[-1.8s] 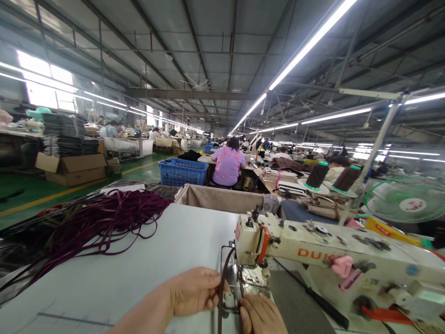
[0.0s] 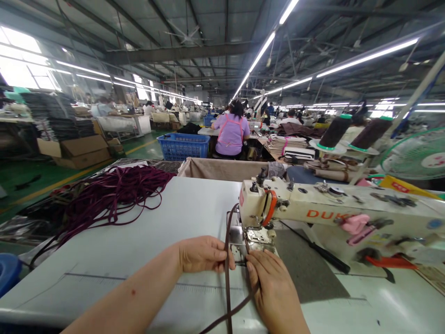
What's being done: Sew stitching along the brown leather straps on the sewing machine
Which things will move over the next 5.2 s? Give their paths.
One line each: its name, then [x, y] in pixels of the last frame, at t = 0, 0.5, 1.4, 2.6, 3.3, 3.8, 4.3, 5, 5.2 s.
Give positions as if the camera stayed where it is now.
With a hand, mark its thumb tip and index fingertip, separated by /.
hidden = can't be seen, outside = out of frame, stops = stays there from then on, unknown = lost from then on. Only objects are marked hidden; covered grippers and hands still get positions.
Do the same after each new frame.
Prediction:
long brown leather strap: [227, 269] [226, 278] [225, 279] [226, 268] [225, 266] [224, 278] [224, 279] stops
left hand: [227, 255]/[232, 263] [228, 246]/[232, 251] [227, 247]/[231, 250] [229, 246]/[232, 252] [226, 260]/[233, 268] [227, 244]/[232, 248] stops

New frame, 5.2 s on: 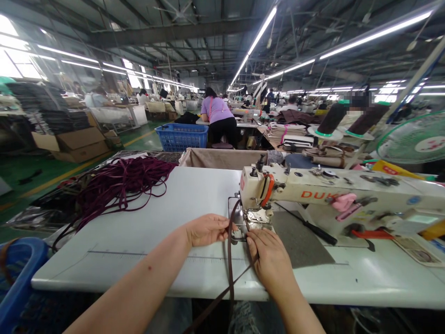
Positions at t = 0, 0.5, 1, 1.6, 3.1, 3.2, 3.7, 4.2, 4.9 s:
left hand: [230, 224]/[235, 229] [229, 235]/[238, 243] [230, 228]/[237, 232] [231, 227]/[237, 230] [230, 224]/[235, 232] [230, 222]/[235, 228] [230, 222]/[233, 228] [231, 229]/[236, 233] [231, 226]/[235, 229]

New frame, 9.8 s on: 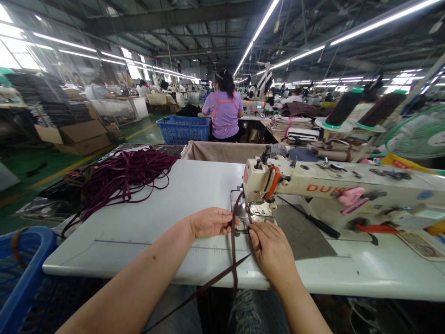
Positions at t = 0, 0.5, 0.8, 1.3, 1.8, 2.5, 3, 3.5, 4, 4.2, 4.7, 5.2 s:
long brown leather strap: [234, 248] [234, 248] [235, 248] [233, 248] [232, 248] [235, 248] [232, 250] [232, 250] [232, 251] [254, 261] [280, 240] [285, 237]
left hand: [234, 218]/[239, 223] [234, 218]/[238, 224] [234, 228]/[241, 233] [234, 219]/[238, 223] [234, 219]/[238, 223] [234, 223]/[241, 227] [234, 217]/[238, 219] [234, 218]/[239, 222] [231, 210]/[235, 210] [231, 208]/[231, 205] [266, 229]/[272, 233] [272, 234]/[275, 233]
right hand: [251, 230]/[247, 226] [251, 230]/[247, 227] [252, 230]/[248, 226] [251, 230]/[247, 226] [251, 231]/[247, 227] [251, 231]/[247, 227] [251, 231]/[247, 226] [251, 230]/[247, 227] [256, 237]/[251, 229] [269, 247]/[262, 237] [292, 240]/[288, 237] [296, 237]/[292, 234]

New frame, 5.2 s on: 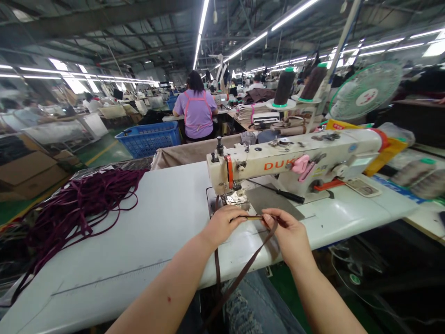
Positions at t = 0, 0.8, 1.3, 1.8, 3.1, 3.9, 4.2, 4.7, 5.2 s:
long brown leather strap: [257, 217] [256, 218] [254, 218] [253, 218] [250, 222] [251, 221] [250, 221] [249, 223] [245, 235]
left hand: [246, 218]/[250, 216] [248, 218]/[251, 217] [247, 219]/[250, 219] [247, 221]/[249, 220] [250, 223]/[248, 226] [248, 223]/[248, 223] [247, 222]/[248, 224] [248, 224]/[248, 225] [242, 234]/[242, 228]
right hand: [263, 214]/[263, 212] [263, 214]/[265, 212] [256, 219]/[256, 214] [253, 220]/[255, 216] [250, 223]/[252, 220] [251, 221]/[253, 218] [251, 224]/[252, 221] [249, 224]/[252, 222] [255, 233]/[245, 236]

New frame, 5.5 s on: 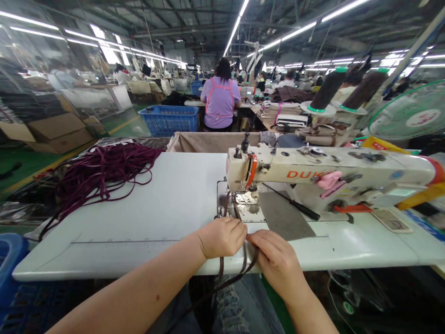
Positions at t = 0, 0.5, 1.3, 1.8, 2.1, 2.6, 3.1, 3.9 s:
long brown leather strap: [245, 241] [241, 240] [239, 234] [239, 235] [239, 236] [238, 234] [238, 231] [238, 229]
left hand: [244, 236]/[245, 232] [239, 231]/[241, 228] [236, 214]/[239, 210] [233, 216]/[240, 212] [231, 214]/[240, 212] [233, 215]/[239, 211] [231, 211]/[237, 207] [217, 200]/[227, 199]
right hand: [263, 242]/[246, 239] [253, 235]/[241, 232] [242, 222]/[236, 222] [240, 225]/[234, 224] [240, 225]/[234, 222] [241, 224]/[234, 219] [237, 222]/[233, 214] [238, 223]/[234, 218]

